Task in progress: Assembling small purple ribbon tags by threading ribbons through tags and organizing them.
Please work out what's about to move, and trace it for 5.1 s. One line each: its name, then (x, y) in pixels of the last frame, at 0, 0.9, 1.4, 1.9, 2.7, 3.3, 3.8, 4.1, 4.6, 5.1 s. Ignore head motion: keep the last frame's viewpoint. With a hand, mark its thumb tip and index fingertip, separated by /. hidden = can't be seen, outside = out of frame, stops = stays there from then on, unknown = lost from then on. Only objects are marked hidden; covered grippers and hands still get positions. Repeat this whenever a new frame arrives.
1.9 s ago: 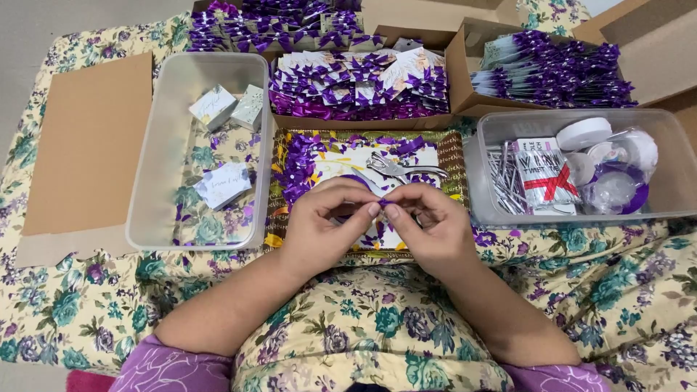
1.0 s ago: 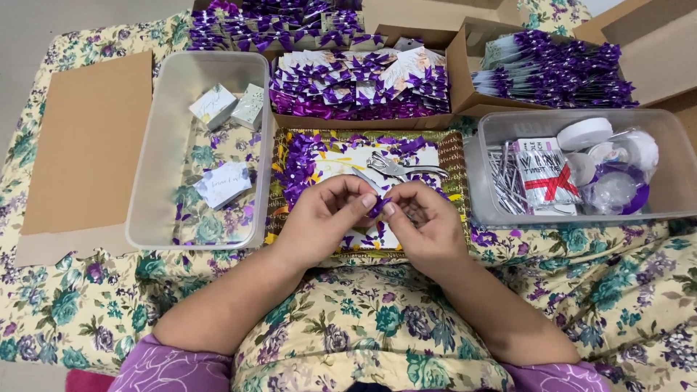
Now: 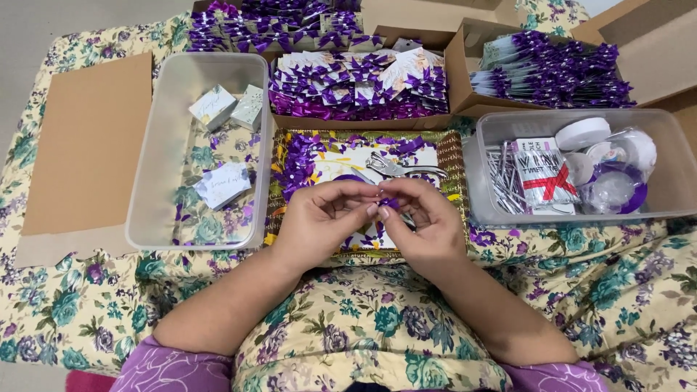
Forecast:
small purple ribbon bow: (387, 203) (377, 199) (379, 216) (378, 217) (372, 207) (378, 206) (377, 203) (385, 197) (386, 214) (388, 226)
silver twist tie: hidden hidden hidden hidden (377, 192) (424, 190) (425, 225) (418, 250) (425, 223) (431, 199)
left hand: (373, 213)/(375, 193) (369, 203)/(366, 168) (330, 179)/(350, 162) (377, 209)/(381, 204) (372, 196)/(369, 177) (371, 202)/(374, 191) (365, 198)/(366, 194) (361, 189)/(367, 188) (385, 228)/(383, 199) (380, 232)/(381, 210)
right hand: (383, 208)/(384, 185) (380, 209)/(384, 187) (381, 217)/(385, 197) (380, 228)/(380, 219) (395, 202)/(389, 204) (390, 204)/(422, 214) (405, 199)/(430, 234) (399, 203)/(419, 238) (414, 198)/(436, 214) (400, 221)/(437, 220)

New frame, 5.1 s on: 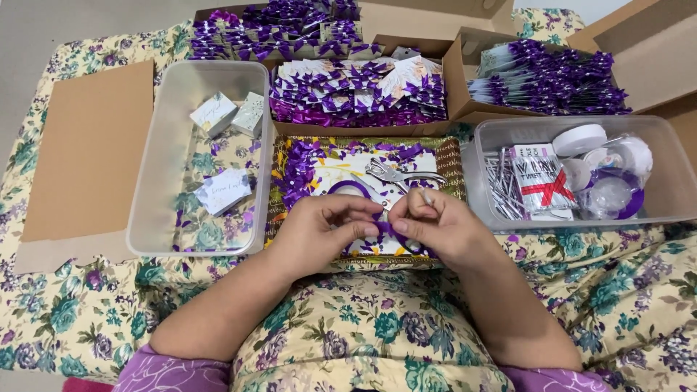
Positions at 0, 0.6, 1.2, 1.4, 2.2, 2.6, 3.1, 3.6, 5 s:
small purple ribbon bow: (384, 228) (382, 213) (381, 203) (379, 201) (380, 214) stops
silver twist tie: (427, 200) (433, 194) (432, 197) (429, 197) (418, 195) (419, 193) (420, 192) (417, 188) hidden
left hand: (376, 233)/(377, 212) (376, 224)/(374, 213) (376, 215)/(374, 209) (373, 213)/(373, 206) (373, 228)/(374, 202) (372, 228)/(372, 207) (373, 224)/(372, 203) (368, 220)/(368, 206) (370, 217)/(369, 205)
right hand: (396, 222)/(433, 221) (396, 221)/(437, 218) (393, 207)/(426, 222) (392, 214)/(430, 224) (391, 219)/(423, 217) (391, 217)/(424, 216) (387, 215)/(422, 214) (418, 194)/(416, 209) (388, 217)/(378, 198)

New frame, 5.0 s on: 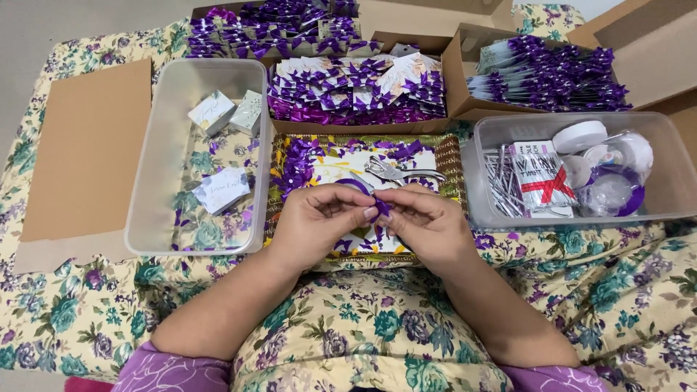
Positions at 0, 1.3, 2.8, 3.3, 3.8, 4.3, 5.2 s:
right hand: (389, 215)/(380, 196) (387, 216)/(383, 207) (379, 226)/(384, 199) (379, 225)/(385, 203) (383, 221)/(384, 205) (384, 217)/(383, 208) (378, 222)/(381, 199)

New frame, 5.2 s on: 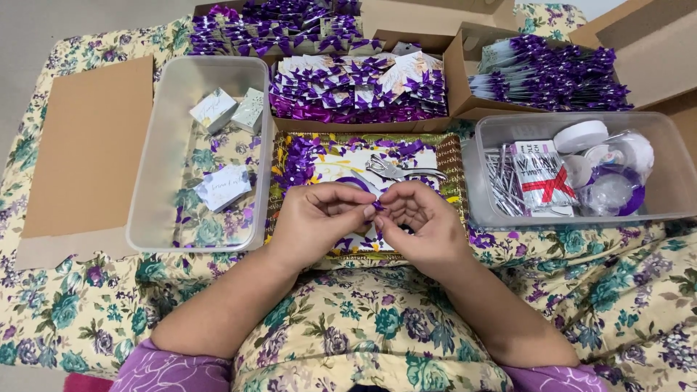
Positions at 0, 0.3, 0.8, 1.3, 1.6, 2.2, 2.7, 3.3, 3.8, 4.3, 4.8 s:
left hand: (367, 215)/(367, 201) (368, 216)/(367, 200) (365, 217)/(366, 202) (365, 204)/(358, 186) (369, 207)/(363, 179) (365, 207)/(374, 198) (366, 196)/(371, 196) (365, 196)/(373, 186) (366, 201)/(368, 190) (375, 215)/(379, 200) (375, 214)/(376, 205)
right hand: (379, 221)/(382, 198) (379, 227)/(384, 203) (374, 232)/(384, 204) (373, 225)/(377, 203) (374, 218)/(369, 213) (387, 215)/(370, 216) (381, 216)/(371, 215) (385, 219)/(379, 211) (402, 205)/(390, 199) (395, 215)/(406, 199) (394, 210)/(405, 205)

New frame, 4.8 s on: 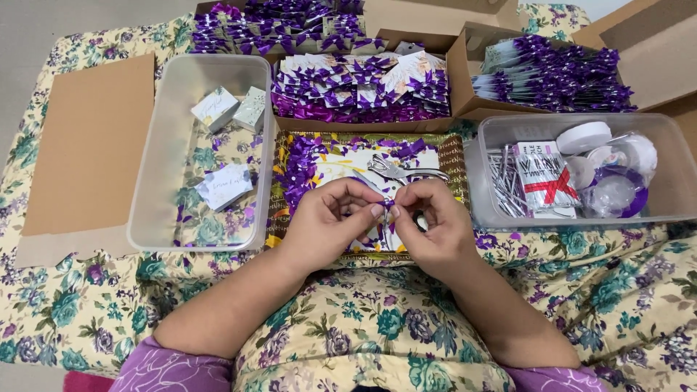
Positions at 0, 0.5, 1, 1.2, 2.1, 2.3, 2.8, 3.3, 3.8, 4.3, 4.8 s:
small purple ribbon bow: (388, 205) (382, 207) (385, 215) (394, 220) (389, 218) (385, 214) (383, 206) (370, 200) (385, 209) (386, 221) (385, 216)
left hand: (376, 214)/(376, 204) (374, 209)/(376, 199) (380, 220)/(384, 211) (386, 227)/(387, 219) (379, 221)/(389, 209) (377, 215)/(380, 205) (377, 211)/(379, 194) (361, 200)/(358, 178) (372, 232)/(376, 198) (376, 223)/(383, 206) (377, 210)/(384, 203)
right hand: (395, 209)/(406, 204) (388, 210)/(386, 206) (391, 213)/(391, 213) (404, 211)/(410, 186) (396, 209)/(385, 211) (393, 212)/(386, 217) (389, 218)/(385, 227) (396, 206)/(383, 205) (396, 217)/(399, 192) (395, 214)/(383, 213) (395, 212)/(383, 219)

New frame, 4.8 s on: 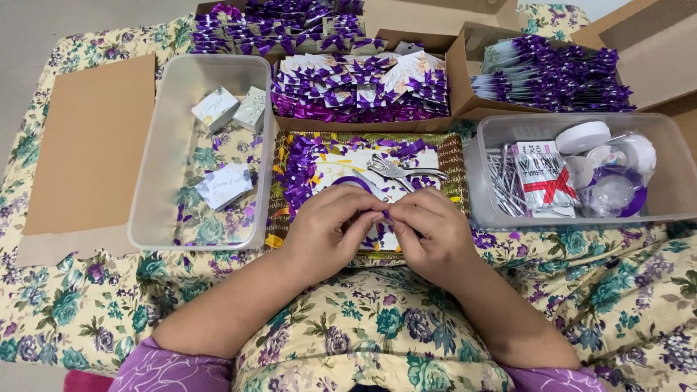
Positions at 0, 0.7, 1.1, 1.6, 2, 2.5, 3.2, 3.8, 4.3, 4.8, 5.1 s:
small purple ribbon bow: (386, 215) (382, 213) (381, 215) (376, 203) (383, 207) (384, 202) (383, 207) (382, 200) (376, 200) (379, 199) (383, 209)
left hand: (377, 208)/(385, 202) (371, 210)/(381, 202) (376, 214)/(380, 209) (361, 198)/(376, 192) (374, 209)/(377, 205) (373, 203)/(375, 194) (373, 202)/(378, 208) (377, 209)/(377, 200) (375, 200)/(376, 194) (372, 201)/(377, 189) (378, 205)/(380, 197)
right hand: (395, 210)/(383, 217) (389, 206)/(380, 204) (388, 213)/(379, 216) (390, 222)/(384, 224) (383, 221)/(381, 223) (400, 211)/(390, 207) (389, 212)/(387, 214) (389, 206)/(382, 190) (378, 218)/(377, 216) (380, 217)/(378, 210) (378, 219)/(379, 218)

